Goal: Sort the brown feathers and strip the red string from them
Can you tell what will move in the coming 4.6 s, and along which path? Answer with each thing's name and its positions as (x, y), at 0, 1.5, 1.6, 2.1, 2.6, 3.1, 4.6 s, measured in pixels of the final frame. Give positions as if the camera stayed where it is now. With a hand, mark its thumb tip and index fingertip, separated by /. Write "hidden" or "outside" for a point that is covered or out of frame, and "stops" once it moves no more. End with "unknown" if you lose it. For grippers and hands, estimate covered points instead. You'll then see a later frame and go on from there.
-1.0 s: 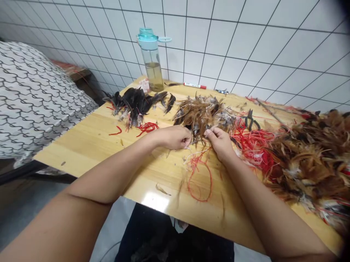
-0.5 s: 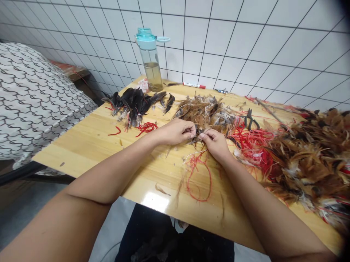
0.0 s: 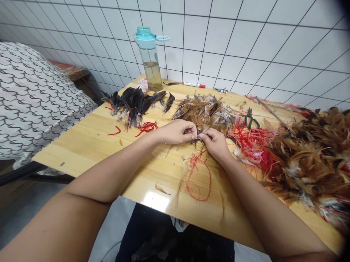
small bunch of brown feathers: (199, 130) (203, 123) (202, 123) (201, 126) (200, 123) (203, 123) (199, 127)
left hand: (193, 138)/(195, 138) (183, 139)/(179, 138) (190, 131)/(184, 130) (200, 129)/(195, 130) (189, 128)/(186, 128) (175, 144)/(174, 146) (199, 135)/(198, 131)
right hand: (200, 135)/(201, 140) (204, 129)/(207, 136) (204, 130)/(205, 136) (199, 133)/(200, 138) (202, 130)/(204, 136) (204, 129)/(208, 138) (197, 134)/(198, 138)

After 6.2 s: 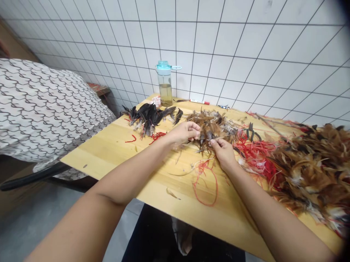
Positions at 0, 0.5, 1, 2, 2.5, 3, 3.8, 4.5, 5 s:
left hand: (200, 133)/(200, 131) (207, 138)/(202, 137) (207, 140)/(204, 138) (196, 148)/(196, 148) (205, 142)/(202, 140) (205, 142)/(202, 140) (200, 139)/(201, 139) (207, 135)/(203, 134) (192, 128)/(193, 123)

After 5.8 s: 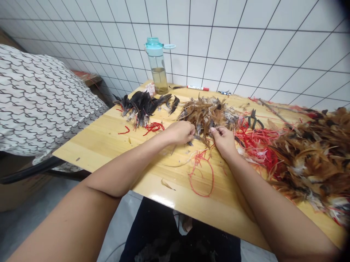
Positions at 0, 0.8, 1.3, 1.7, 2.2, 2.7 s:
small bunch of brown feathers: (210, 122) (210, 122) (205, 125) (204, 126) (209, 122) (208, 124)
left hand: (192, 136)/(191, 136) (200, 125)/(198, 121) (203, 129)/(202, 125) (202, 127)/(200, 125) (196, 136)/(193, 134) (202, 127)/(203, 128)
right hand: (211, 128)/(214, 136) (209, 129)/(210, 136) (203, 131)/(204, 138) (201, 132)/(204, 140) (208, 127)/(210, 133) (206, 130)/(208, 136)

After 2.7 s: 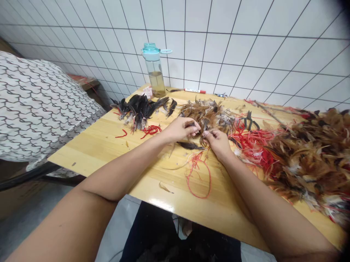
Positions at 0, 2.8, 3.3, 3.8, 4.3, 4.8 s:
small bunch of brown feathers: (205, 127) hidden hidden (212, 120) (210, 121) (202, 128)
left hand: (199, 130)/(200, 130) (199, 129)/(201, 131) (196, 121)/(195, 127) (198, 134)/(207, 133) (197, 117)/(193, 119) (197, 125)/(195, 124)

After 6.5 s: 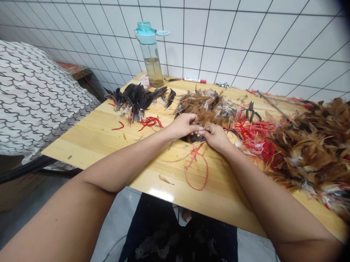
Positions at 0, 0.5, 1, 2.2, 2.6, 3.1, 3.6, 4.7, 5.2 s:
small bunch of brown feathers: (203, 122) (203, 120) (202, 119) (202, 116) (213, 112) (211, 114) (211, 113) (205, 117) (204, 116)
left hand: (203, 129)/(198, 128) (203, 126)/(200, 125) (203, 123)/(201, 121) (205, 123)/(204, 121) (197, 131)/(194, 128) (198, 119)/(193, 121) (199, 114)/(193, 115) (205, 125)/(200, 127) (207, 122)/(202, 121)
right hand: (199, 132)/(200, 137) (199, 131)/(198, 135) (199, 129)/(200, 135) (202, 127)/(204, 134) (212, 118)/(216, 125) (210, 120)/(210, 128) (211, 118)/(210, 127) (206, 125)/(207, 133) (204, 125)/(204, 132)

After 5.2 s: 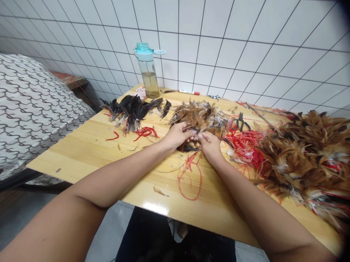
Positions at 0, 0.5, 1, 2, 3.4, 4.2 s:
small bunch of brown feathers: (197, 127) (196, 128) (195, 127) (190, 124) (194, 127) (203, 126)
left hand: (200, 133)/(196, 131) (197, 133)/(195, 131) (203, 136)/(196, 132) (197, 125)/(191, 131) (198, 136)/(193, 139) (193, 137)/(193, 136)
right hand: (197, 135)/(198, 142) (193, 135)/(194, 141) (197, 137)/(196, 143) (194, 137)/(191, 139) (196, 138)/(195, 145) (204, 130)/(203, 137)

